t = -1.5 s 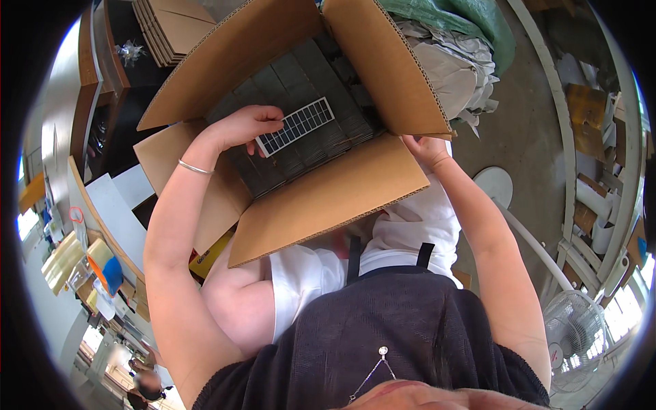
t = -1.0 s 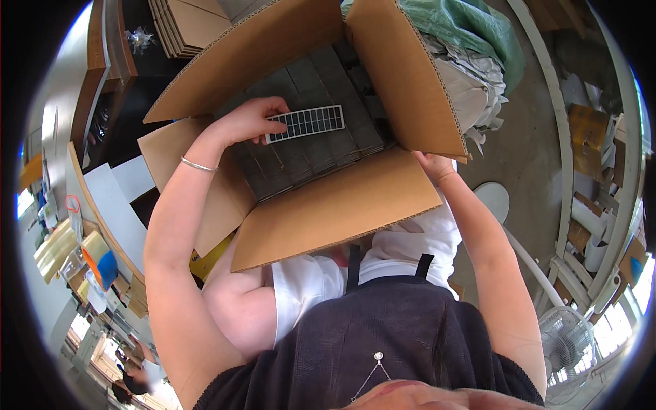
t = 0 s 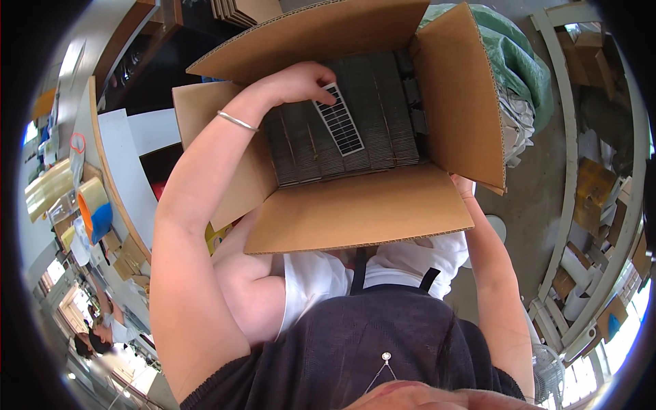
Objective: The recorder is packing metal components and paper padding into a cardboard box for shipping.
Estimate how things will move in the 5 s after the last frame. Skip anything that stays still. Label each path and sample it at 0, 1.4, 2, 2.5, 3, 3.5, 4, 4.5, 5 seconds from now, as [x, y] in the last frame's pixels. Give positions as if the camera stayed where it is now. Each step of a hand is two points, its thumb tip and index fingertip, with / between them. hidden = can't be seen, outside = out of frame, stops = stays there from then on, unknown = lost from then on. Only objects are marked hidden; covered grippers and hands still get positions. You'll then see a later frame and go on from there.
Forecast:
small white-edged solar panel: [339, 119] [342, 97] stops
crumpled gray paper sheet: [516, 121] [516, 121] [516, 121] [518, 59] outside [497, 41] [529, 93] [409, 215] [264, 95]
large bundle of crumpled packing paper: [512, 107] [512, 107] [512, 107] [512, 107] [512, 107] [512, 107] [512, 107] [532, 113] [505, 119]
left hand: [329, 102]/[327, 93] [331, 127]/[318, 98] [382, 129]/[369, 102] [503, 266]/[542, 202] [465, 150]/[460, 107] [533, 207]/[558, 213] [477, 216]/[486, 211] [342, 313]/[363, 287] [48, 163]/[55, 121]
right hand: [439, 167]/[443, 159] [481, 125]/[518, 122] [545, 102]/[543, 95] [590, 157]/[601, 138] unknown

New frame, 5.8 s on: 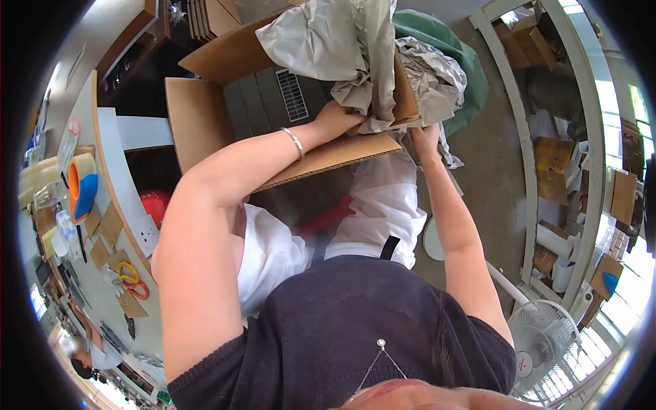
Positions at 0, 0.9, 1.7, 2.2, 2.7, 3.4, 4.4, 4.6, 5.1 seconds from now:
crumpled gray paper sheet: [343, 56] [376, 66] [403, 54] [398, 69] [374, 82] [390, 75] [396, 87] [400, 90] [397, 101]
left hand: [363, 115]/[359, 100] [371, 105]/[371, 94] [375, 103]/[373, 99] [379, 121]/[381, 107] [340, 119]/[351, 113] [367, 133]/[375, 122] [378, 123]/[383, 126] [371, 128]/[380, 131] [332, 83]/[331, 92]
right hand: [409, 115]/[414, 107] [418, 92]/[421, 86] [398, 86]/[395, 52] [386, 117]/[380, 113] [399, 127]/[398, 127] [379, 121]/[370, 119] [379, 117]/[377, 115] [385, 116]/[379, 117] [407, 125]/[404, 121]

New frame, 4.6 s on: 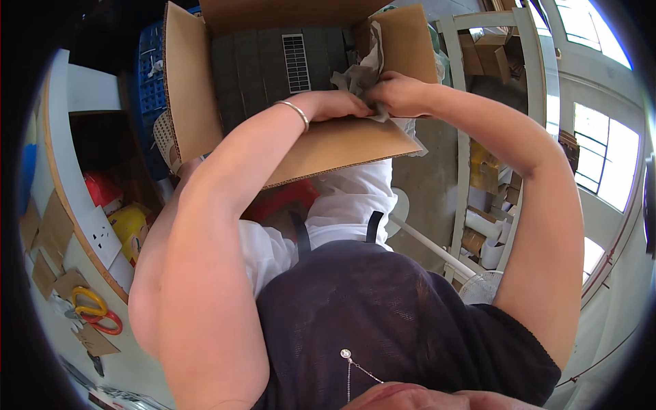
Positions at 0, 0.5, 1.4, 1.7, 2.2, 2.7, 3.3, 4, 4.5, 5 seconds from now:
crumpled gray paper sheet: [363, 76] [357, 84] [362, 99] [356, 98] [364, 103] [362, 108] [358, 115] [363, 111] [356, 104] [353, 111]
left hand: [368, 113]/[370, 117] [328, 61]/[321, 69] [368, 121]/[364, 118] [352, 115]/[343, 109] [360, 112]/[352, 115] [363, 115]/[357, 107] [355, 119]/[346, 122] [350, 116]/[341, 117] [350, 116]/[342, 113] [348, 111]/[340, 111]
right hand: [382, 104]/[373, 103] [394, 115]/[388, 110] [386, 113]/[374, 106] [387, 119]/[381, 115] [367, 84]/[364, 81] [383, 114]/[378, 111] [363, 101]/[361, 95] [370, 99]/[366, 95] [384, 114]/[381, 112] [364, 98]/[361, 96]

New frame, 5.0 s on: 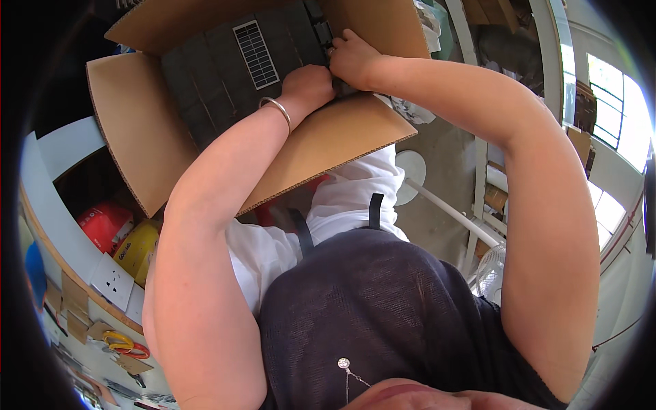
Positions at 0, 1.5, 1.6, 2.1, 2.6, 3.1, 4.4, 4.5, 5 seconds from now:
crumpled gray paper sheet: [340, 87] [330, 84] [334, 80] [340, 76] [344, 72] [342, 80] [343, 85] [344, 85] [342, 93]
left hand: [334, 89]/[326, 90] [319, 100]/[330, 100] [321, 99]/[335, 99] [331, 96]/[324, 97] [337, 93]/[332, 94] [329, 92]/[328, 90] [339, 95]/[341, 88] [339, 97]/[340, 93] [329, 96]/[324, 99]
right hand: [350, 71]/[347, 68] [352, 88]/[344, 88] [361, 92]/[356, 91] [381, 90]/[374, 90] [377, 91]/[371, 87] [375, 86]/[371, 81] [347, 64]/[344, 61] [346, 67]/[345, 65] [334, 74]/[336, 72]

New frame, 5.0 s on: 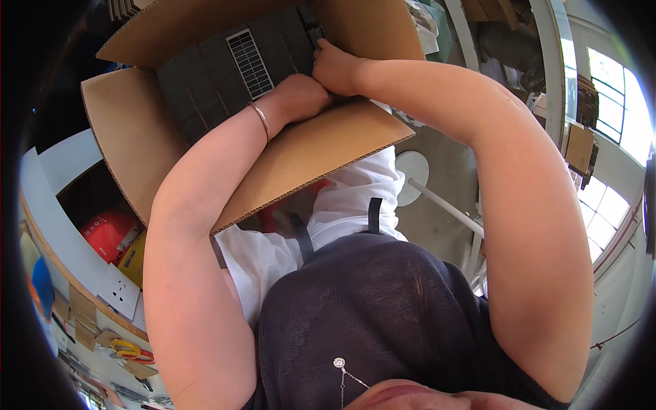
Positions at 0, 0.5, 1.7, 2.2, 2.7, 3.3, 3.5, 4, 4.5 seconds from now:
crumpled gray paper sheet: [338, 98] [338, 92] [339, 85] stops
left hand: [326, 102]/[321, 105] [326, 98]/[316, 100] [302, 71]/[288, 38] [320, 82]/[329, 62] [315, 73]/[317, 51] [315, 75]/[316, 51] [315, 74]/[315, 53] [305, 48]/[304, 23] [308, 46]/[304, 25]
right hand: [330, 79]/[332, 77] [342, 75]/[341, 74] [408, 359]/[402, 364] [476, 384]/[468, 393] [466, 334]/[465, 347] [361, 135]/[377, 117] [360, 132]/[377, 112] stops

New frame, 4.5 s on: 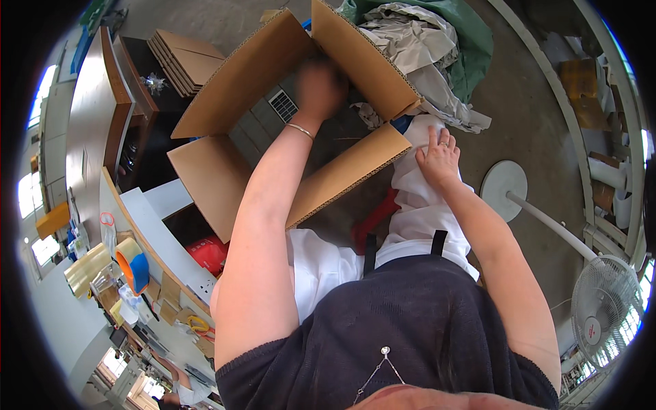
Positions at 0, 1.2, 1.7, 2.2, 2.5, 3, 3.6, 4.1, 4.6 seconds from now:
large bundle of crumpled packing paper: [418, 53] [418, 53] [424, 44] [442, 50] [441, 39] [443, 63] [470, 67] [514, 15] [221, 128]
left hand: [343, 86]/[332, 70] [307, 98]/[290, 80] [325, 119]/[334, 111] outside outside outside outside [152, 179]/[155, 149] [129, 191]/[139, 157]
right hand: [421, 150]/[433, 127] [431, 117]/[458, 92] [419, 78]/[423, 69] [459, 69]/[458, 60] [467, 48]/[466, 37] [464, 37]/[466, 28] [519, 24]/[515, 13] unknown

